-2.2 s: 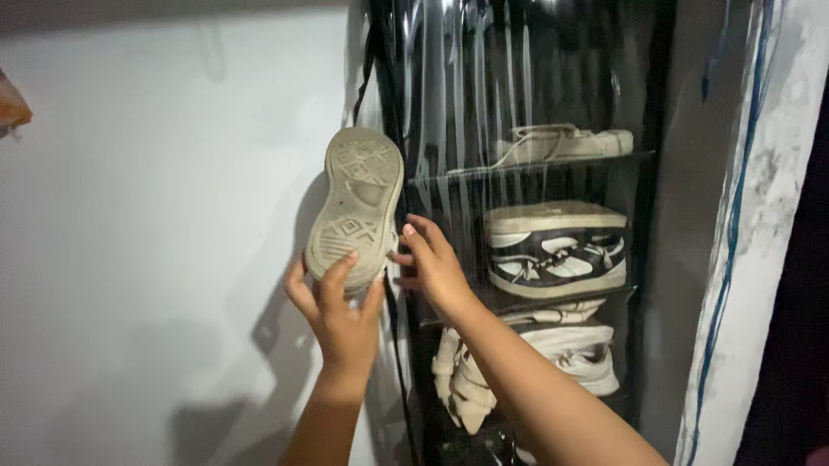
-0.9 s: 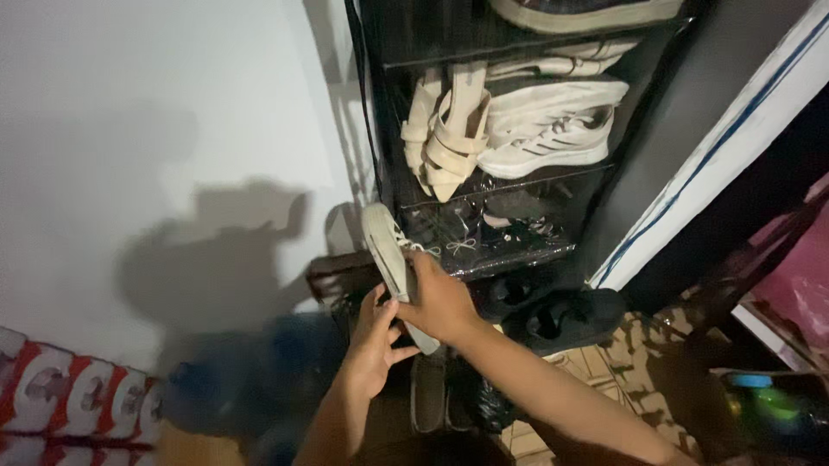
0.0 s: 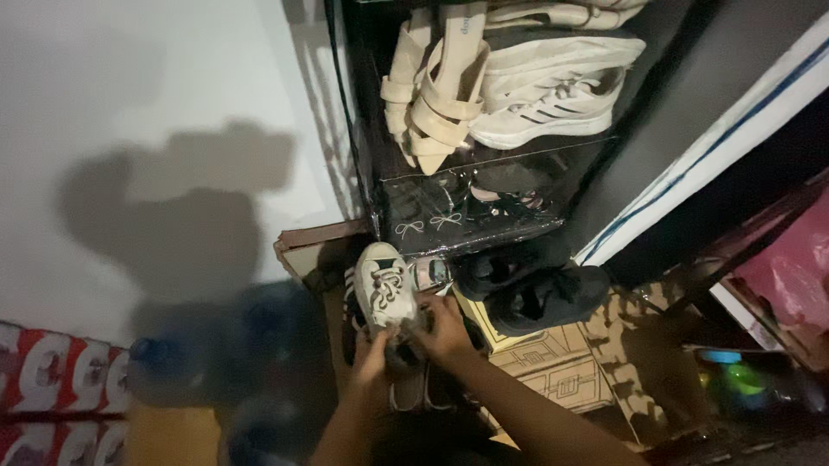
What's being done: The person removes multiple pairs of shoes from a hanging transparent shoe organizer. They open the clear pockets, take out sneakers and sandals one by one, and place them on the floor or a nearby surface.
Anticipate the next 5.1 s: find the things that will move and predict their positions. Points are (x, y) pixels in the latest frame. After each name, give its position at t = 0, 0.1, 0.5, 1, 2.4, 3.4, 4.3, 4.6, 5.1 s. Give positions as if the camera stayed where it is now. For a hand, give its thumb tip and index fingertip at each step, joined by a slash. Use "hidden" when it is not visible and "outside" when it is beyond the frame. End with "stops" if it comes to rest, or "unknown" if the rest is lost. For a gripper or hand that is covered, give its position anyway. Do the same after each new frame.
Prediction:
white canvas sneaker: (386, 300) (392, 305) (397, 340) (382, 397) (367, 404) hidden hidden hidden hidden
left hand: (385, 326)/(381, 326) (380, 331)/(379, 330) (381, 355)/(380, 358) (384, 449)/(374, 447) (378, 419)/(360, 397) (398, 204)/(349, 126) unknown
right hand: (411, 327)/(422, 303) (415, 331)/(427, 305) (406, 369)/(410, 339) (400, 430)/(404, 410) (390, 405)/(391, 390) (433, 204)/(459, 138) unknown

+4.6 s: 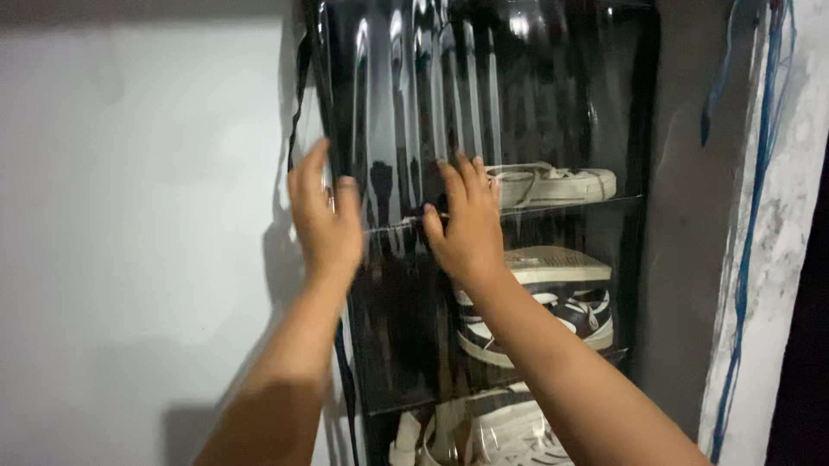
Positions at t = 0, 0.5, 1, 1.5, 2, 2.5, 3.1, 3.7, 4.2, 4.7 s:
white canvas sneaker: (547, 186) (547, 186) (547, 186) (493, 194) (464, 195) (391, 199) (322, 195) (263, 251) (291, 317) (321, 464)
left hand: (345, 181)/(325, 144) (412, 176)/(421, 162) (439, 206)/(461, 167) (437, 215)/(437, 190) (420, 214)/(406, 167) (356, 210)/(351, 185) (284, 215)/(269, 189) (303, 306)/(254, 285) (349, 404)/(311, 384) outside
right hand: (430, 207)/(445, 160) (423, 219)/(436, 180) (414, 230)/(431, 201) (414, 234)/(432, 205) (414, 229)/(440, 187) (416, 229)/(440, 185) (423, 233)/(430, 184) (355, 261)/(372, 229) (336, 335)/(345, 299) outside/(386, 411)

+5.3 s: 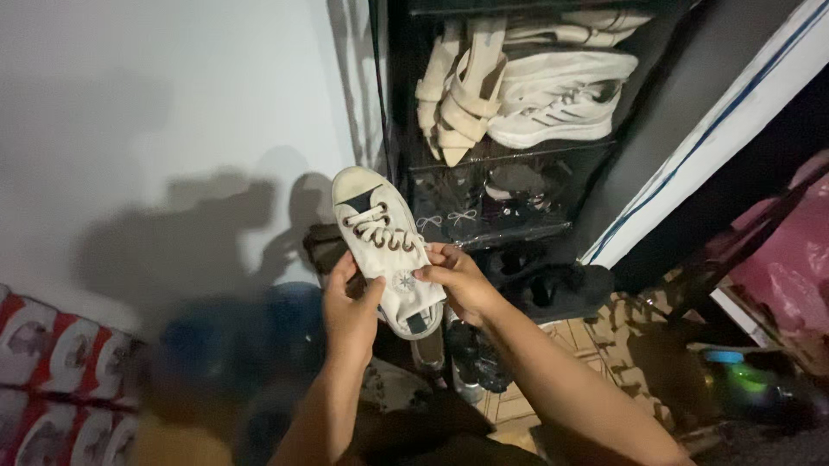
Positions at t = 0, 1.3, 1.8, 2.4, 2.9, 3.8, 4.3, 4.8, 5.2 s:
white canvas sneaker: (389, 252) (396, 370) (396, 375) (393, 372) (386, 373) hidden hidden hidden hidden
left hand: (383, 279)/(363, 250) (404, 381)/(392, 378) (401, 384)/(390, 381) (398, 376)/(378, 367) (404, 293)/(399, 270) (467, 167)/(474, 109) (533, 4)/outside outside outside
right hand: (418, 275)/(413, 252) (419, 365)/(417, 355) (418, 375)/(423, 363) (426, 344)/(426, 334) (427, 285)/(425, 264) (487, 151)/(497, 110) outside outside outside

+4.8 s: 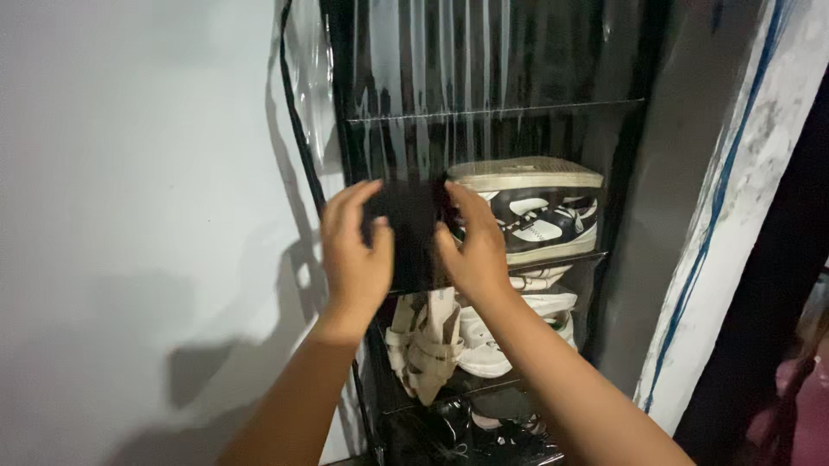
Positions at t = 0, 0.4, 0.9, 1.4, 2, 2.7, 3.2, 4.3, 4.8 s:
black and white sneaker: (528, 188) (528, 188) (528, 188) (501, 181) (425, 192) (312, 228) (255, 281) (396, 374) (444, 441)
left hand: (379, 221)/(374, 184) (349, 197)/(361, 186) (435, 205)/(428, 167) (459, 206)/(445, 173) (383, 195)/(366, 170) (285, 264)/(241, 243) (271, 345)/(215, 325) (381, 433)/(330, 399) outside
right hand: (441, 226)/(451, 184) (439, 252)/(455, 208) (422, 256)/(439, 220) (414, 263)/(432, 225) (418, 259)/(438, 220) (421, 260)/(438, 222) (397, 293)/(421, 248) (447, 402)/(436, 363) (494, 460)/(483, 440)

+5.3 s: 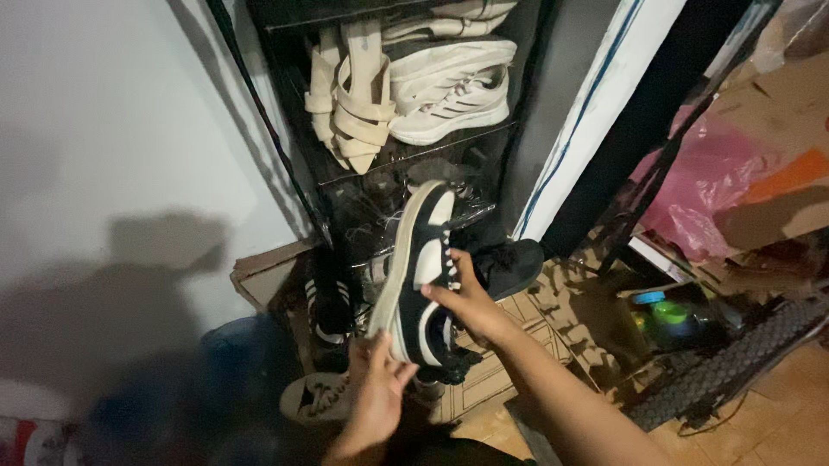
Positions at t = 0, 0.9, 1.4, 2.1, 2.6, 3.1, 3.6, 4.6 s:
black and white sneaker: (420, 274) (425, 300) (420, 299) (423, 306) (418, 282) stops
left hand: (380, 337)/(384, 336) (423, 335)/(414, 324) (423, 328)/(418, 322) (415, 306)/(411, 296) (405, 226)/(402, 203) (335, 116)/(330, 89) outside outside
right hand: (426, 290)/(442, 257) (414, 315)/(427, 290) (418, 322)/(423, 295) (414, 302)/(420, 280) (414, 221)/(413, 199) (397, 115)/(398, 66) (339, 33)/outside (309, 59)/outside

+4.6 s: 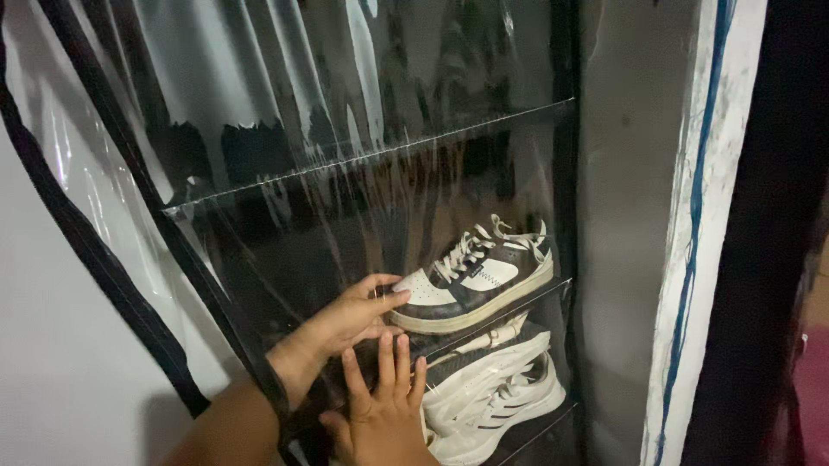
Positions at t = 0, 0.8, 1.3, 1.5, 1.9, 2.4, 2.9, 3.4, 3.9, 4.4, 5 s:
black and white sneaker: (471, 282) (317, 350) (226, 428) outside outside outside outside outside outside outside outside
left hand: (404, 291)/(403, 280) (213, 366)/(240, 337) outside/(132, 424) outside outside outside outside outside outside outside outside
right hand: (323, 417)/(350, 351) (321, 413)/(348, 344) (323, 407)/(347, 339) (328, 399)/(354, 333) outside/(321, 417) outside outside outside outside outside outside

